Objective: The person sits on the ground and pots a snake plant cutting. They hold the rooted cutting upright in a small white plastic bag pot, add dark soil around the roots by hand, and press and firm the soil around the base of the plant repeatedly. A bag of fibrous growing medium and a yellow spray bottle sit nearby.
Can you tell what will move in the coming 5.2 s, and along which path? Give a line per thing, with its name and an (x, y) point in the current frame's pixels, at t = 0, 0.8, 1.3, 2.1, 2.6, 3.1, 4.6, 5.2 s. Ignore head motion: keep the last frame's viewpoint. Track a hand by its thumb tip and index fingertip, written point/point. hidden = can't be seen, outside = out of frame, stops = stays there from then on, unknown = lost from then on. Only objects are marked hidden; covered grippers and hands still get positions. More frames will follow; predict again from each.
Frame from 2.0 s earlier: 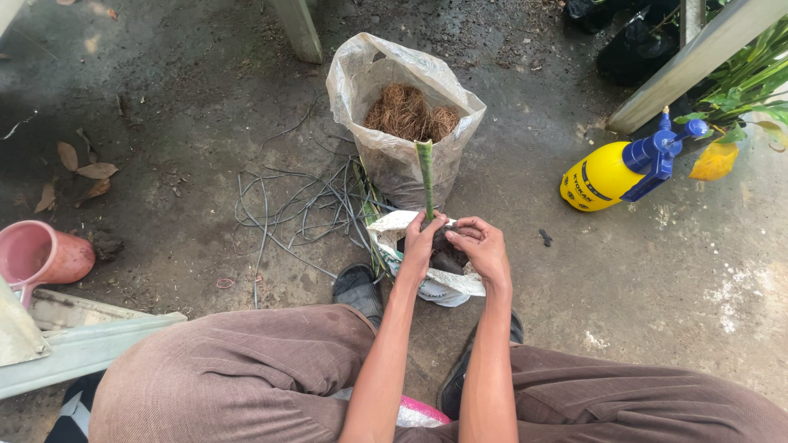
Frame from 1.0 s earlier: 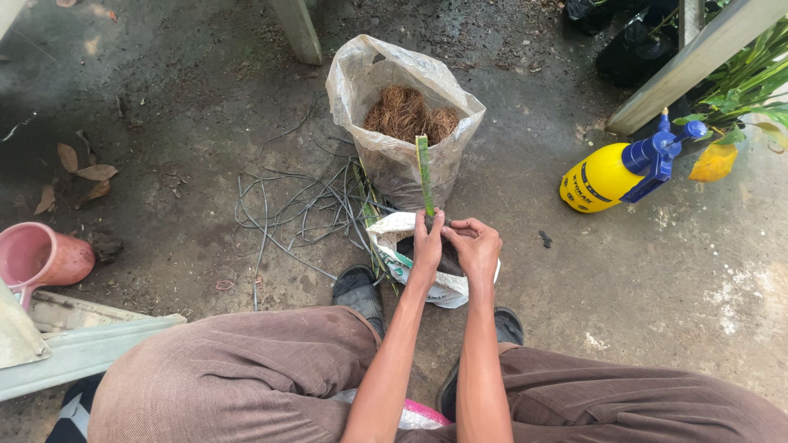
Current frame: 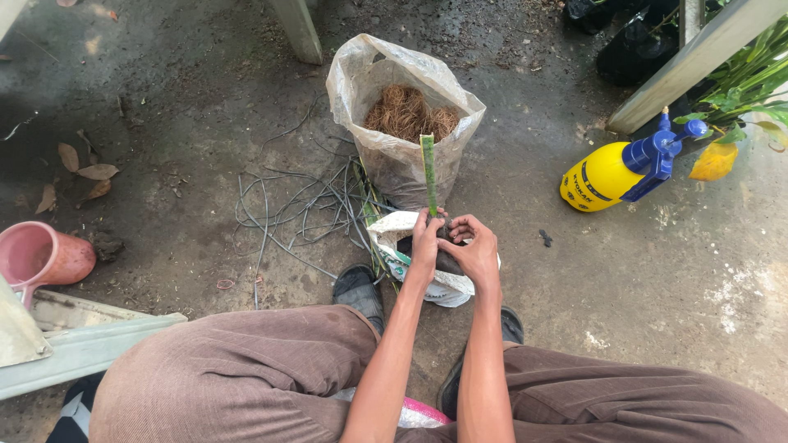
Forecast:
snake plant cutting with soil ball: (432, 193) (430, 176) (444, 167) (422, 192) (412, 204) (420, 218) (426, 197) (423, 202)
left hand: (440, 220)/(441, 211) (441, 196)/(440, 196) (450, 193)/(450, 191) (405, 201)/(428, 211) (398, 210)/(421, 223) (406, 228)/(429, 241) (415, 195)/(430, 202) (408, 192)/(426, 209)
right hand: (439, 243)/(451, 230) (438, 223)/(448, 210) (443, 215)/(457, 205) (418, 221)/(426, 204) (411, 229)/(419, 214) (412, 249)/(426, 231) (435, 200)/(424, 198) (433, 220)/(437, 217)

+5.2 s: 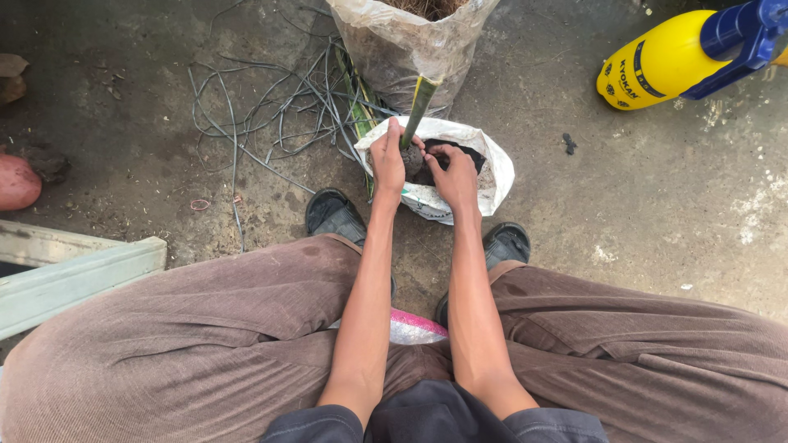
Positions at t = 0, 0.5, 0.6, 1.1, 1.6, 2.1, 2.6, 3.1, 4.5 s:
snake plant cutting with soil ball: (412, 128) (432, 87) (434, 87) (419, 96) (404, 118) (400, 126) (393, 126) (392, 111) (392, 113)
left hand: (391, 115)/(417, 138) (415, 76)/(436, 102) (417, 75)/(438, 101) (400, 89)/(425, 112) (385, 113)/(412, 134) (382, 126)/(408, 147) (373, 130)/(400, 150) (382, 136)/(401, 139) (389, 138)/(409, 137)
right hand: (426, 151)/(432, 146) (419, 141)/(438, 119) (420, 143)/(438, 119) (419, 140)/(427, 126) (414, 151)/(426, 146) (417, 162)/(420, 151) (411, 159)/(417, 152) (426, 164)/(424, 153) (429, 164)/(434, 151)

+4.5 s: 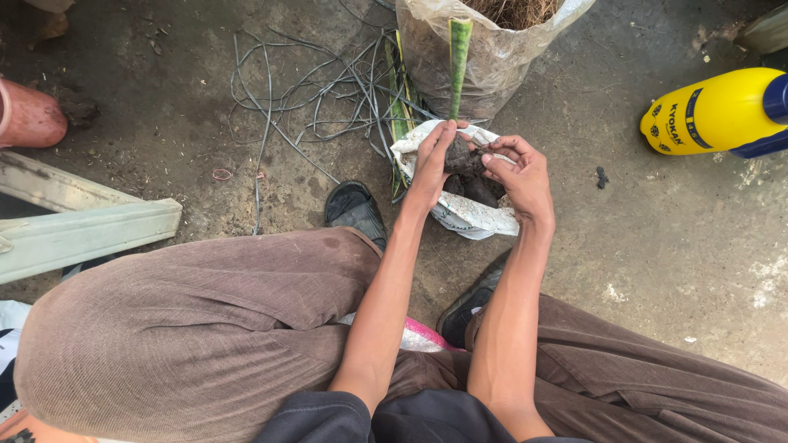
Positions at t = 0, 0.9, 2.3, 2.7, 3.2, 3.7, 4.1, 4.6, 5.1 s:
snake plant cutting with soil ball: (457, 98) (454, 106) (461, 107) (485, 125) (496, 121) (518, 153) (496, 125) (462, 132) (448, 118)
left hand: (450, 124)/(468, 126) (446, 125)/(463, 136) (454, 130)/(466, 146) (464, 131)/(486, 153) (475, 131)/(494, 139) (491, 127)/(507, 151) (495, 141)/(494, 161) (485, 146)/(492, 160) (477, 131)/(479, 155)
right hand: (485, 156)/(493, 145) (474, 168)/(482, 151) (457, 180)/(474, 166) (505, 130)/(475, 132) (530, 131)/(502, 124) (524, 139)/(504, 124) (536, 140)/(509, 124) (537, 136)/(495, 123) (506, 127)/(473, 117)

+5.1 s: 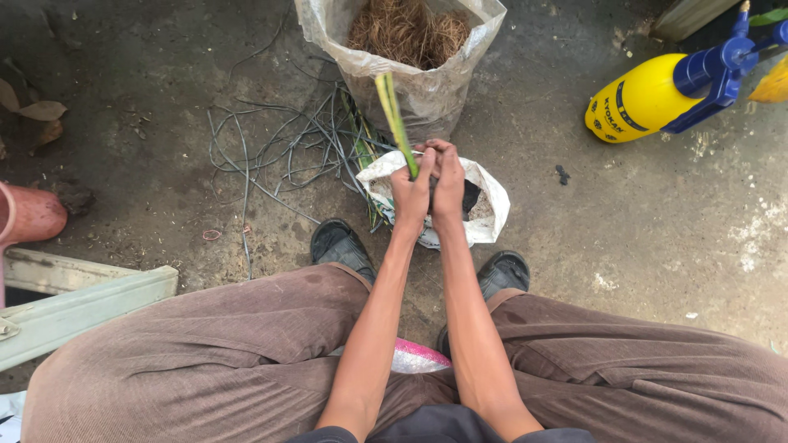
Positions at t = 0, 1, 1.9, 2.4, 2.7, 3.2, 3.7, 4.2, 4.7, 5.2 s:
snake plant cutting with soil ball: (404, 144) (431, 145) (410, 157) (396, 154) (401, 148) (391, 146) (409, 137) (428, 146) (431, 142) (450, 142)
left hand: (433, 151)/(440, 172) (453, 167)/(458, 178) (451, 160)/(454, 180) (423, 146)/(442, 175) (429, 147)/(448, 174) (416, 145)/(432, 168) (445, 156)/(447, 155) (449, 158)/(457, 167) (460, 167)/(455, 178) (458, 170)/(464, 172)
right hand: (456, 143)/(427, 139) (485, 149)/(454, 149) (481, 153)/(453, 150) (477, 165)/(449, 153) (472, 159)/(451, 149) (432, 161)/(431, 148) (462, 155)/(438, 142) (482, 161)/(454, 149) (503, 164)/(463, 150) (509, 164)/(465, 150)

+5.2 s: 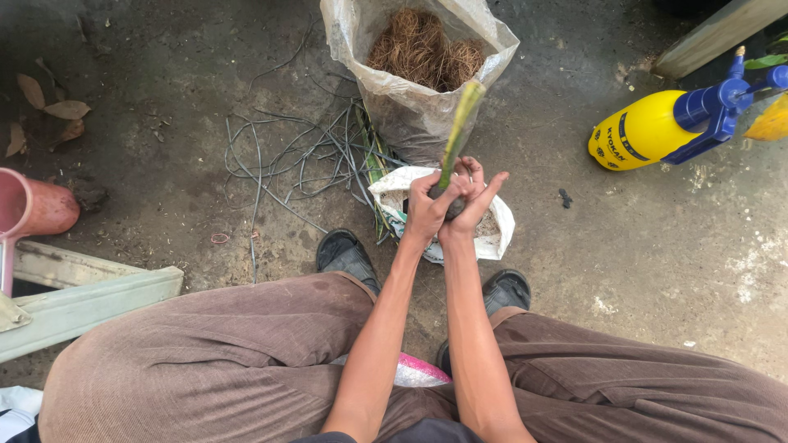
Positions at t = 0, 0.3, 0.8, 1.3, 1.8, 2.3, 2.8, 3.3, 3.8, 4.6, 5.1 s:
snake plant cutting with soil ball: (452, 153) (431, 149) (437, 154) (408, 148) (410, 150) (414, 151) (414, 150) (412, 151) (410, 150) (407, 148) (423, 149)
left hand: (459, 180)/(465, 183) (451, 169)/(458, 180) (461, 182)/(461, 193) (432, 170)/(433, 182) (434, 173)/(436, 186) (437, 175)/(438, 188) (437, 175)/(440, 188) (437, 175)/(438, 188) (430, 171)/(435, 182) (400, 169)/(427, 178) (422, 170)/(440, 170)
right hand: (510, 178)/(466, 162) (505, 176)/(472, 162) (506, 165)/(476, 157) (436, 197)/(445, 189) (429, 209)/(440, 190) (430, 201)/(440, 189) (428, 201)/(440, 187) (426, 206)/(437, 188) (435, 207)/(441, 191) (441, 201)/(440, 191) (466, 186)/(459, 175)

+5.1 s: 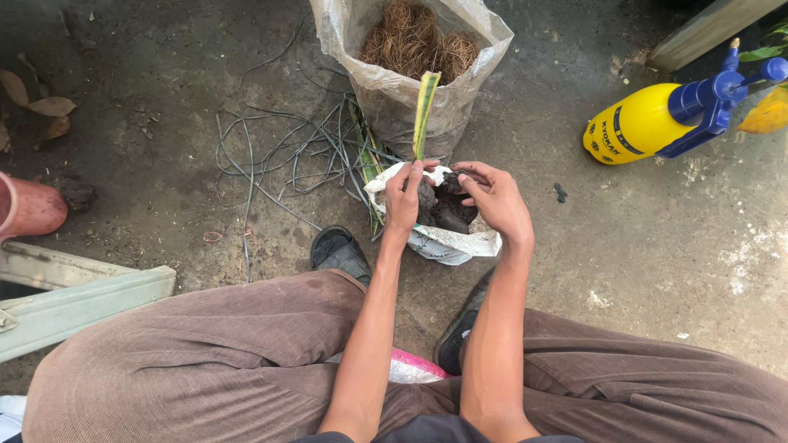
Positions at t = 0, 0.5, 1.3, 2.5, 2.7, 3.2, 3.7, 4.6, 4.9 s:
snake plant cutting with soil ball: (419, 141) (431, 145) (430, 145) (418, 148) (432, 154) (421, 152) (427, 159) (421, 176) (422, 176)
left hand: (418, 163)/(436, 163) (433, 169)/(443, 164) (441, 178)/(441, 181) (437, 166)/(436, 170) (448, 170)/(440, 164) (438, 164)/(438, 156) (430, 160)/(437, 145) (436, 164)/(440, 158) (432, 161)/(440, 156)
right hand: (462, 178)/(455, 168) (444, 195)/(445, 176) (453, 166)/(421, 173) (449, 160)/(422, 161) (451, 158)/(425, 153) (448, 157)/(428, 147) (471, 160)/(440, 142) (455, 156)/(431, 158) (444, 158)/(428, 154)

